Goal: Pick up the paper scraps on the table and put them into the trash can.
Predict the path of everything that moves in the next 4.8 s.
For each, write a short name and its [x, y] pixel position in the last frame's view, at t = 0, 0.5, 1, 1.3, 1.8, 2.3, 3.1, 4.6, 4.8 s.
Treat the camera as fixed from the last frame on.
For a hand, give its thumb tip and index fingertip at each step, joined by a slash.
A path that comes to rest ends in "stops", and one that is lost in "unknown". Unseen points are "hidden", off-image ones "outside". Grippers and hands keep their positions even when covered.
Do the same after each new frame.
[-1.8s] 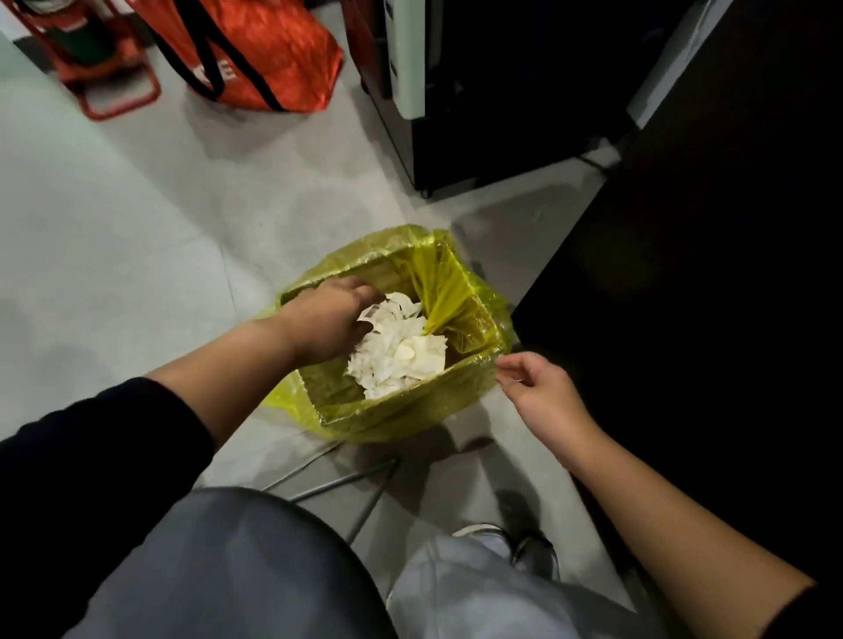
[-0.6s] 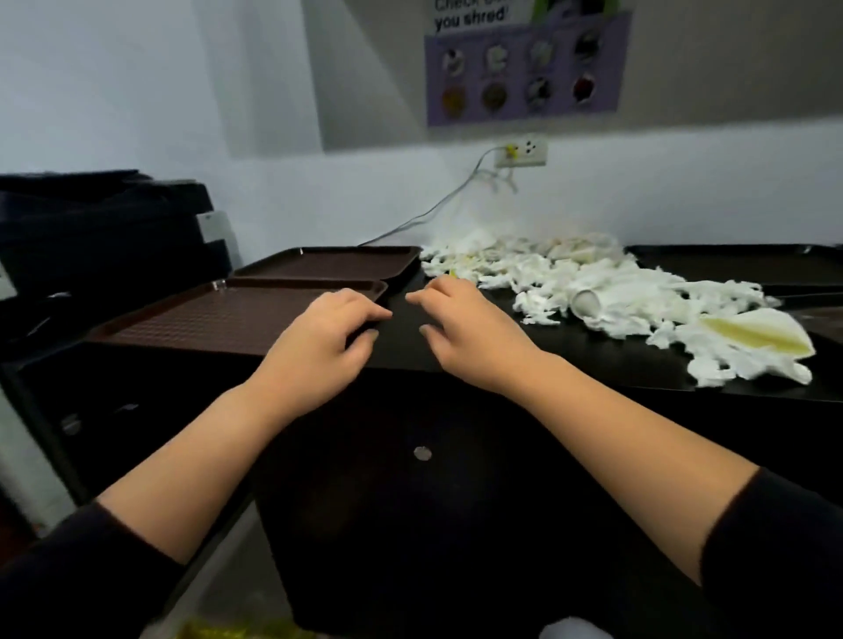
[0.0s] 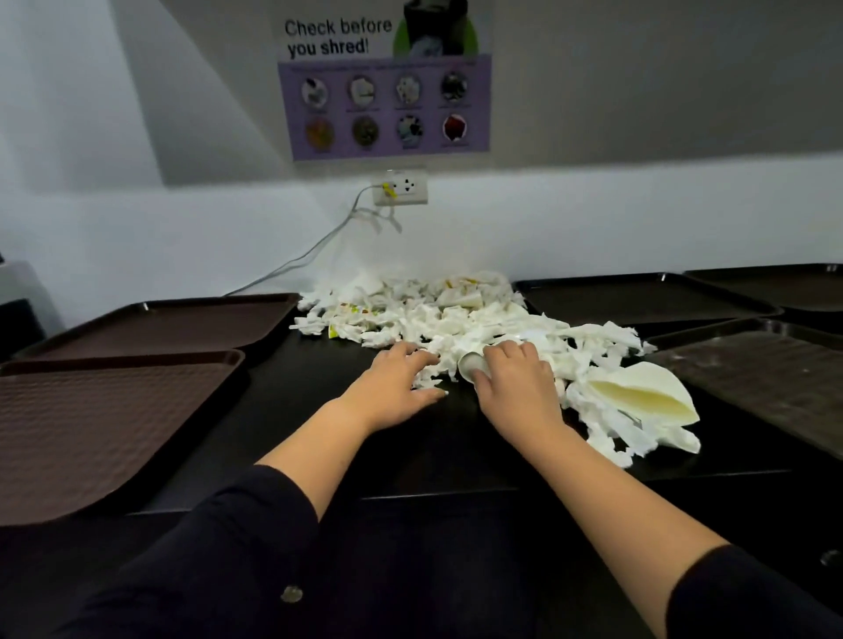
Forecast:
small crumpled white paper scrap: [427, 381] [408, 378] [338, 329] [204, 344] outside outside hidden hidden hidden
crushed white paper cup with tissue: [479, 365] [478, 356] [424, 289] [285, 319] outside outside outside hidden hidden
left hand: [442, 390]/[438, 356] [396, 378]/[411, 375] [320, 336]/[340, 329] [195, 360]/[217, 348] outside outside outside [463, 445]/[470, 408] [523, 419]/[521, 373]
right hand: [476, 365]/[486, 351] [507, 389]/[489, 372] [453, 323]/[439, 304] [332, 339]/[318, 329] outside outside outside [558, 416]/[548, 381] [589, 431]/[592, 405]

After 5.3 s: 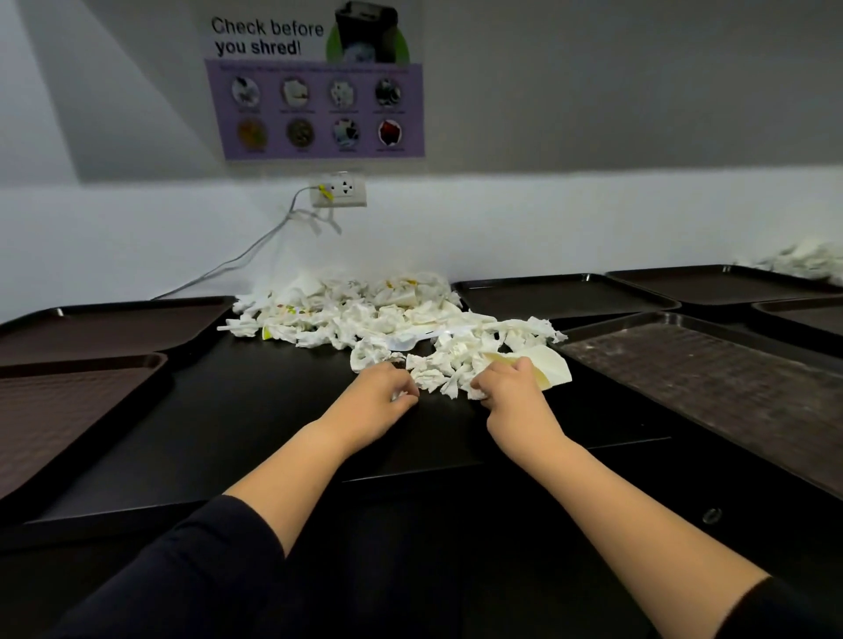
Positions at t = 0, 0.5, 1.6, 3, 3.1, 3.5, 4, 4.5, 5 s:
flattened paper cup: [540, 368] [540, 368] [540, 368] [540, 368] [540, 368] [540, 368] [540, 368] [540, 368] [489, 387]
small white paper scrap: [410, 386] [314, 361] outside hidden hidden hidden hidden hidden hidden
crumpled white tissue: [479, 391] [404, 340] outside hidden hidden hidden hidden hidden hidden
left hand: [415, 394]/[418, 395] [330, 360]/[335, 355] outside outside outside outside [161, 536]/[186, 500] [450, 391]/[451, 359] [412, 371]/[422, 365]
right hand: [505, 404]/[478, 392] [417, 344]/[393, 331] outside outside outside outside [266, 474]/[252, 420] [491, 407]/[504, 360] [531, 387]/[512, 383]

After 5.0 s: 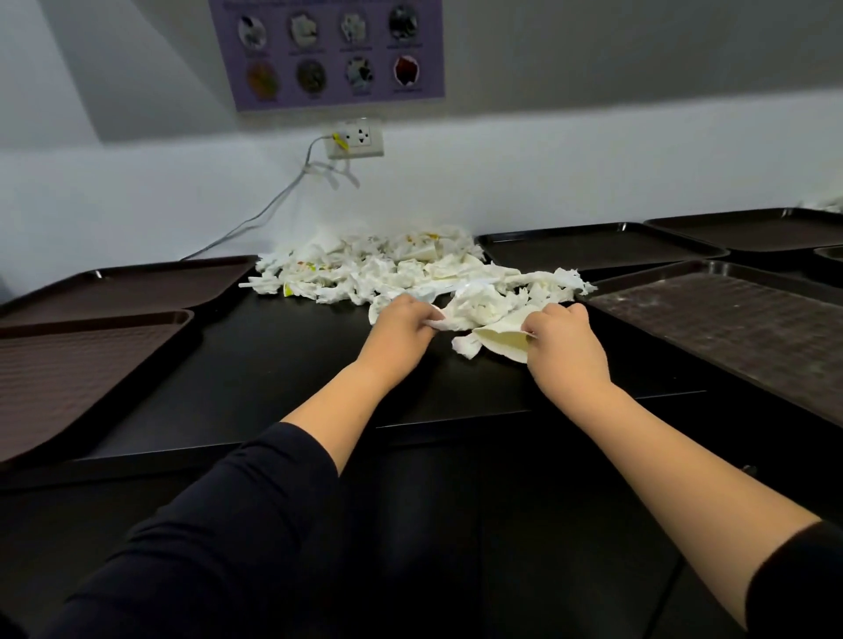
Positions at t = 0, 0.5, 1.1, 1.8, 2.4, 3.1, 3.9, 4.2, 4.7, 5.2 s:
flattened paper cup: [508, 339] [469, 277] [385, 270] outside outside outside hidden hidden hidden hidden
long twisted white tissue: [456, 316] [373, 230] [289, 169] outside outside hidden hidden hidden hidden hidden
left hand: [430, 324]/[440, 318] [340, 227]/[347, 219] [238, 178]/[242, 168] outside outside outside outside outside [342, 392]/[332, 346] [340, 355]/[341, 349]
right hand: [554, 339]/[534, 335] [510, 291]/[499, 283] [432, 292]/[415, 276] outside outside outside outside outside [422, 345]/[401, 317] [421, 351]/[385, 321]

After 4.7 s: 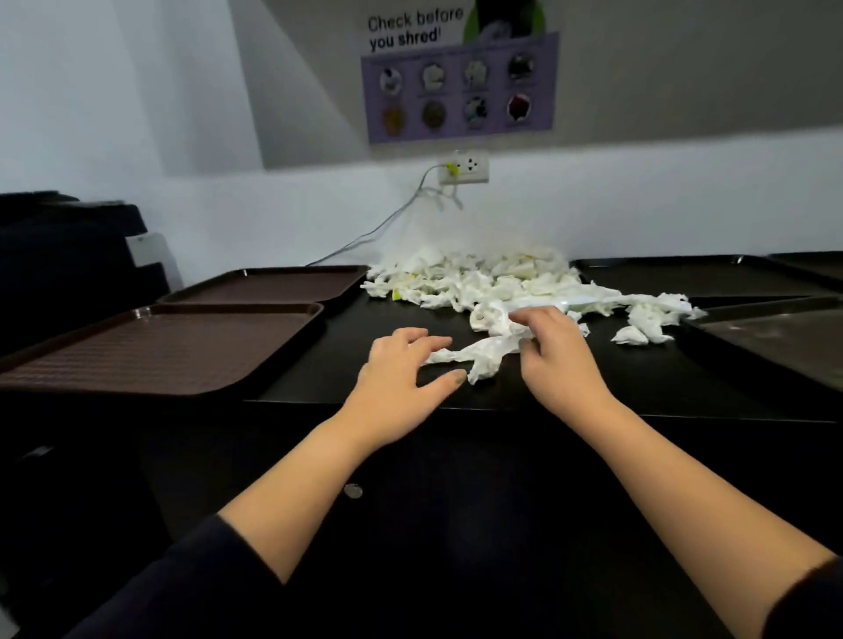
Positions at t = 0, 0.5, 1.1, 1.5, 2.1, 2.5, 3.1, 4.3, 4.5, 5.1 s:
white tissue strip: [474, 354] [476, 344] [417, 300] [158, 331] outside outside hidden hidden hidden hidden
small white tissue wad: hidden [568, 317] [568, 317] [568, 317] [568, 317] [568, 317] [568, 317] [568, 317] [568, 317] [551, 311]
left hand: [461, 371]/[452, 333] [449, 348]/[449, 343] [381, 318]/[386, 315] [108, 370]/[111, 360] outside outside outside [409, 353]/[420, 336] [483, 340]/[488, 311] [499, 325]/[496, 315]
right hand: [529, 343]/[510, 317] [521, 353]/[488, 325] [457, 302]/[440, 281] [190, 340]/[175, 307] outside outside outside [504, 335]/[490, 318] [555, 331]/[552, 306] [552, 325]/[542, 313]

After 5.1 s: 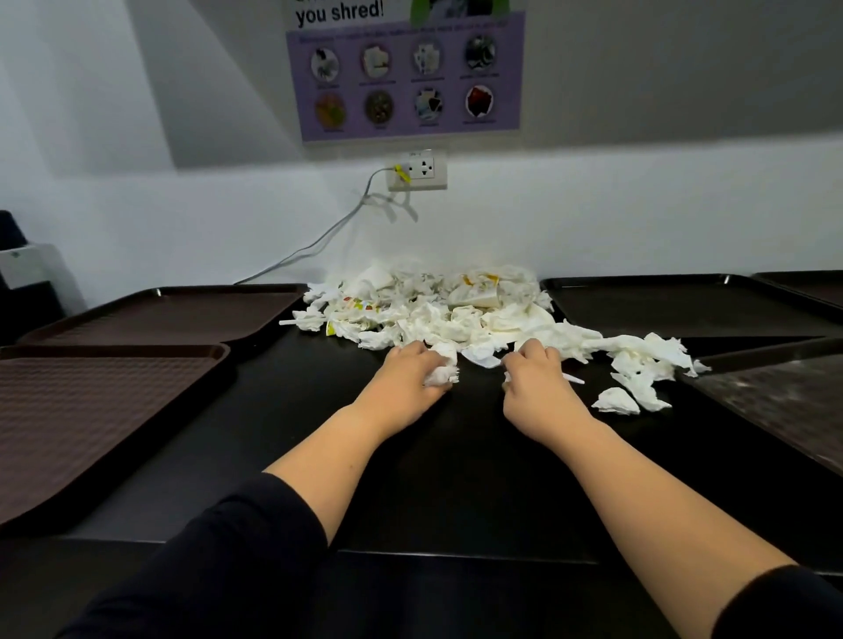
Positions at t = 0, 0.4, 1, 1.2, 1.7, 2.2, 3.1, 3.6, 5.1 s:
crumpled white paper scrap: [443, 372] [387, 380] outside outside outside hidden hidden hidden hidden
small white tissue wad: [514, 369] [496, 357] outside outside outside outside hidden hidden hidden
white plastic spoon: [569, 378] [569, 378] [569, 378] [569, 378] [569, 378] [569, 378] [569, 378] [569, 378] [436, 373]
small white tissue wad: [615, 402] [615, 402] [615, 402] [615, 402] [615, 402] [615, 402] [615, 402] [615, 402] [519, 397]
left hand: [450, 380]/[447, 364] [387, 386]/[376, 389] outside outside outside outside outside [129, 545]/[159, 513] [425, 370]/[441, 374]
right hand: [516, 381]/[504, 363] [509, 362]/[490, 338] outside outside outside outside outside [194, 479]/[185, 438] [542, 411]/[508, 375]

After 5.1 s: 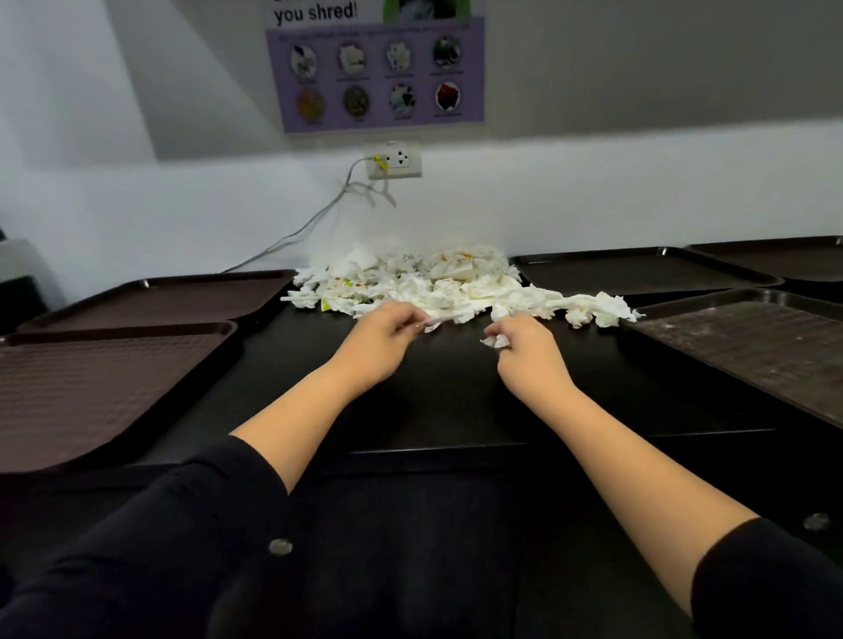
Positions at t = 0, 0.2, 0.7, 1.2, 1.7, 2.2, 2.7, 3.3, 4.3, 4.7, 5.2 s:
white plastic spoon: [429, 323] [305, 333] outside outside hidden hidden hidden hidden hidden hidden hidden
small white tissue wad: [497, 340] [377, 363] outside outside hidden hidden hidden hidden hidden hidden hidden
twisted white tissue strip: hidden hidden hidden hidden hidden hidden hidden [429, 315] [340, 267] [176, 272] outside
white tissue strip with wide end: hidden hidden hidden hidden hidden hidden hidden [497, 309] [430, 278] [321, 297] outside
left hand: [420, 324]/[433, 326] [312, 329]/[327, 332] outside outside outside outside [228, 486]/[253, 464] [436, 325]/[435, 302] [346, 268]/[355, 246] [166, 269]/[168, 237] outside
right hand: [515, 350]/[487, 326] [409, 360]/[378, 340] [2, 624]/outside outside outside outside [291, 416]/[275, 383] [482, 318]/[488, 292] [432, 266]/[423, 245] [286, 237]/[284, 212] outside

